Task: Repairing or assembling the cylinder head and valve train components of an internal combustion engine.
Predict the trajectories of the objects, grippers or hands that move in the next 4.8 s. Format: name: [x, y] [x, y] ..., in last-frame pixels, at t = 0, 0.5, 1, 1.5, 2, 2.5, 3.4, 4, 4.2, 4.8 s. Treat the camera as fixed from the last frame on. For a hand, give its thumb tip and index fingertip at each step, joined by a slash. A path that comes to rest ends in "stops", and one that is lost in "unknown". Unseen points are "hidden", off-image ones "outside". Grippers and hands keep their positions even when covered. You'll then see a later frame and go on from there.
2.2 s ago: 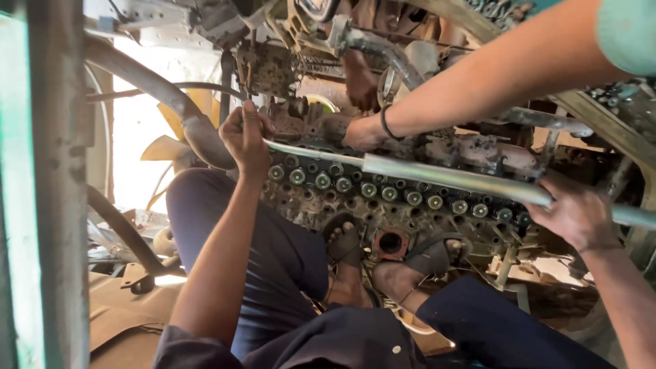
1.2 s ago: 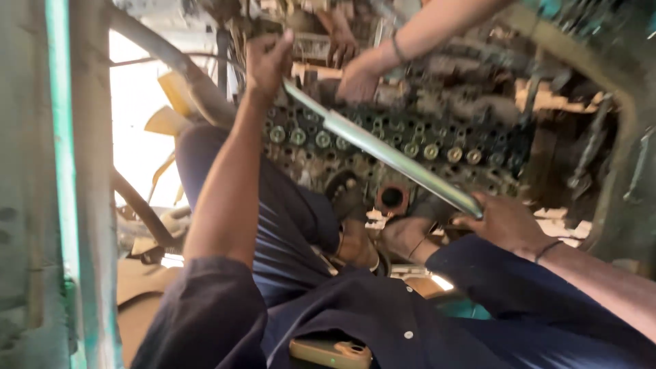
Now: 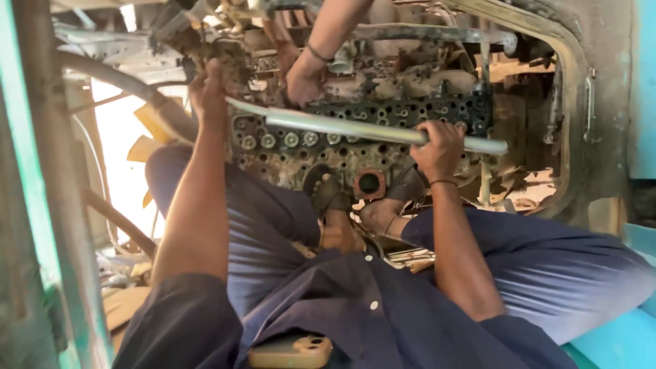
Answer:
long silver metal pipe: [385, 132] [398, 107] [383, 136] [391, 126] [379, 137] [388, 139] [394, 123] [398, 105] [396, 85] [333, 27]
left hand: [217, 66]/[225, 79] [208, 63]/[217, 75] [216, 61]/[222, 75] [218, 70]/[233, 77] [211, 66]/[216, 81] [214, 56]/[220, 89] [230, 60]/[226, 87] [218, 75]/[218, 78] [213, 75]/[213, 75] [200, 90]/[207, 99]
right hand: [419, 140]/[424, 136] [411, 96]/[433, 104] [408, 136]/[419, 140] [418, 133]/[421, 127] [417, 138]/[415, 132] [417, 140]/[418, 138] [423, 118]/[428, 114] [421, 102]/[426, 89] [418, 76]/[423, 60] outside

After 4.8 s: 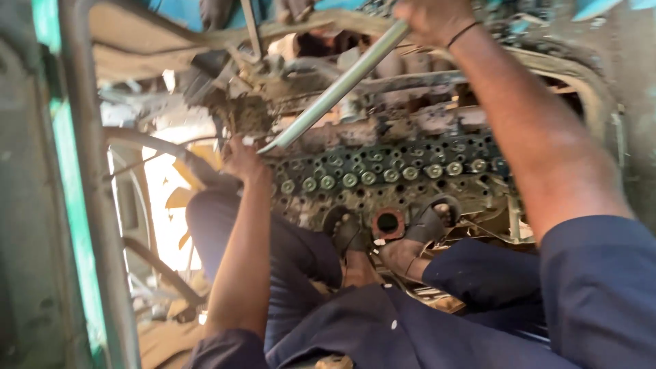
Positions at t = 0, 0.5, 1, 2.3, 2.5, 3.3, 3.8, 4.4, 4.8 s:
long silver metal pipe: [354, 75] [359, 86] [474, 163] [449, 183] [455, 170] [455, 129] [446, 124] [431, 112] [433, 108]
T-handle socket wrench: [262, 151] [269, 155] [311, 144] [329, 148] [333, 147] [321, 142] [319, 143] [321, 138] [325, 140]
left hand: [236, 136]/[242, 143] [241, 136]/[262, 150] [305, 109]/[314, 128] [326, 118]/[331, 140] [327, 117]/[336, 137] [320, 114]/[331, 127] [315, 123]/[326, 135] [305, 120]/[309, 129] [301, 123]/[302, 129]
right hand: [404, 24]/[408, 17] [416, 24]/[428, 25] [504, 168]/[515, 163] [470, 197]/[482, 189] [484, 181]/[484, 169] [479, 121]/[482, 114] [458, 110]/[480, 111] [453, 96]/[473, 98] [466, 83]/[476, 77]

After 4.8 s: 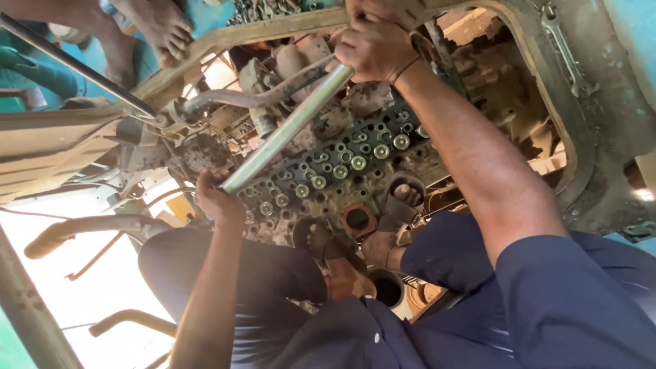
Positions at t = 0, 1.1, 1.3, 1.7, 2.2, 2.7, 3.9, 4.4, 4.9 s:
long silver metal pipe: [316, 100] [375, 118] [358, 89] [369, 63] [358, 99] [420, 84] [357, 185] [381, 138] [379, 123]
T-handle socket wrench: [218, 187] [236, 171] [235, 164] [236, 170] [218, 174] [265, 147] [264, 164] [253, 163] [246, 164]
left hand: [199, 170]/[205, 175] [231, 155]/[243, 151] [223, 156]/[236, 151] [218, 166]/[224, 150] [208, 158]/[219, 155] [232, 131]/[255, 132] [264, 148]/[273, 140] [234, 144]/[234, 127] [219, 142]/[220, 130]
right hand: [340, 54]/[343, 45] [394, 112]/[398, 110] [376, 84]/[376, 73] [382, 60]/[383, 49] [382, 87]/[381, 79] [454, 81]/[446, 60] [421, 242]/[428, 212] [409, 150]/[408, 139] [401, 118]/[391, 106]

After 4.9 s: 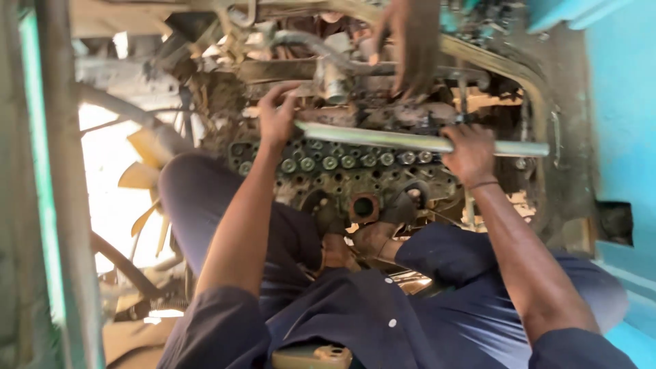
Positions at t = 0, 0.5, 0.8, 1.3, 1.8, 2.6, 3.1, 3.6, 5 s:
long silver metal pipe: [425, 142] [423, 137] [425, 126] [429, 57] [441, 66] outside [611, 181] [600, 169] [564, 127]
T-handle socket wrench: [299, 125] [293, 122] [289, 120] [287, 116] [290, 122] [312, 122] [303, 129] [308, 130] [306, 134]
left hand: [293, 91]/[297, 83] [282, 96]/[293, 77] [280, 94]/[284, 74] [265, 92]/[262, 72] [268, 97]/[280, 96] [297, 91]/[309, 99] [299, 95]/[299, 103] [306, 100]/[301, 102] [300, 102]/[307, 123]
right hand: [445, 146]/[444, 133] [439, 138]/[444, 125] [439, 122]/[449, 121] [441, 39]/[450, 42] [454, 58]/[445, 51] outside [579, 185]/[611, 174] [568, 177]/[607, 179] [332, 185]/[326, 196]

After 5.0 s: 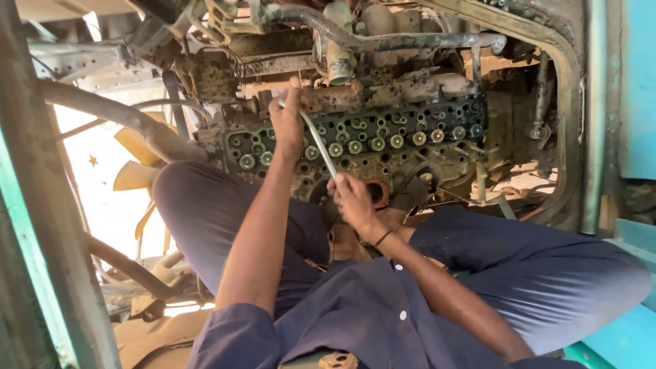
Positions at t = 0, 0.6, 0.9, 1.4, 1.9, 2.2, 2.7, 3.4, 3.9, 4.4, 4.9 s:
T-handle socket wrench: [305, 121] [307, 94] [305, 103] [298, 105] [333, 107] [338, 113] [335, 106] [312, 109] [319, 113] [314, 96] [308, 90]
left hand: [296, 84]/[306, 106] [317, 105]/[268, 97] [303, 107]/[267, 105] [330, 146]/[332, 140] [324, 111]/[325, 113] [330, 118]/[328, 109] [329, 118]/[326, 108] [331, 116]/[321, 100] [332, 116]/[317, 98] [338, 104]/[325, 86] [333, 103]/[322, 84]
right hand: [338, 177]/[331, 189] [320, 101]/[325, 96] [317, 117]/[324, 94] [273, 95]/[284, 83] [338, 158]/[328, 156] [359, 89]/[365, 86] [356, 99]/[362, 103] [306, 130]/[305, 118] [316, 134]/[299, 97] [320, 111]/[310, 99] [319, 110]/[315, 104]

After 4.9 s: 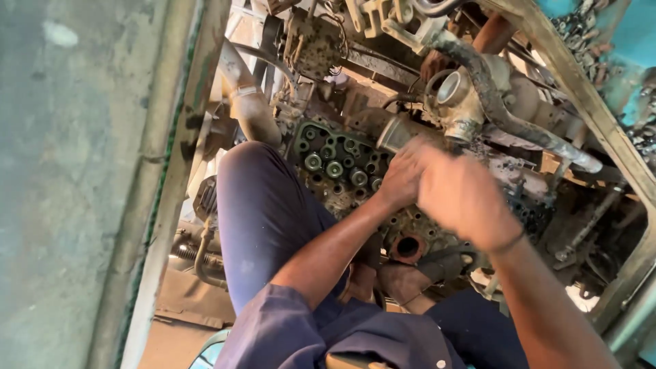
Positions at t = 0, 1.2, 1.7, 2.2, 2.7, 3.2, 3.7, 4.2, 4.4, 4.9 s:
T-handle socket wrench: [425, 144] [420, 125] [376, 121] [315, 97] [334, 102] [321, 117] [325, 97] [339, 96] [333, 88] [336, 93]
left hand: [437, 166]/[439, 144] [415, 124]/[407, 113] [376, 121]/[369, 112] [334, 154]/[315, 134] [336, 110]/[314, 84] [330, 125]/[316, 102] [336, 86]/[313, 78] [340, 66]/[340, 78] [354, 84]/[305, 62] [350, 119]/[325, 80]
right hand: [431, 172]/[425, 161] [391, 108]/[390, 100] [351, 105]/[351, 100] [305, 110]/[331, 107] [373, 142]/[376, 130] [375, 42]/[384, 27] [362, 115]/[351, 113] [329, 127]/[324, 132] [350, 125]/[342, 105] [369, 125]/[390, 104]

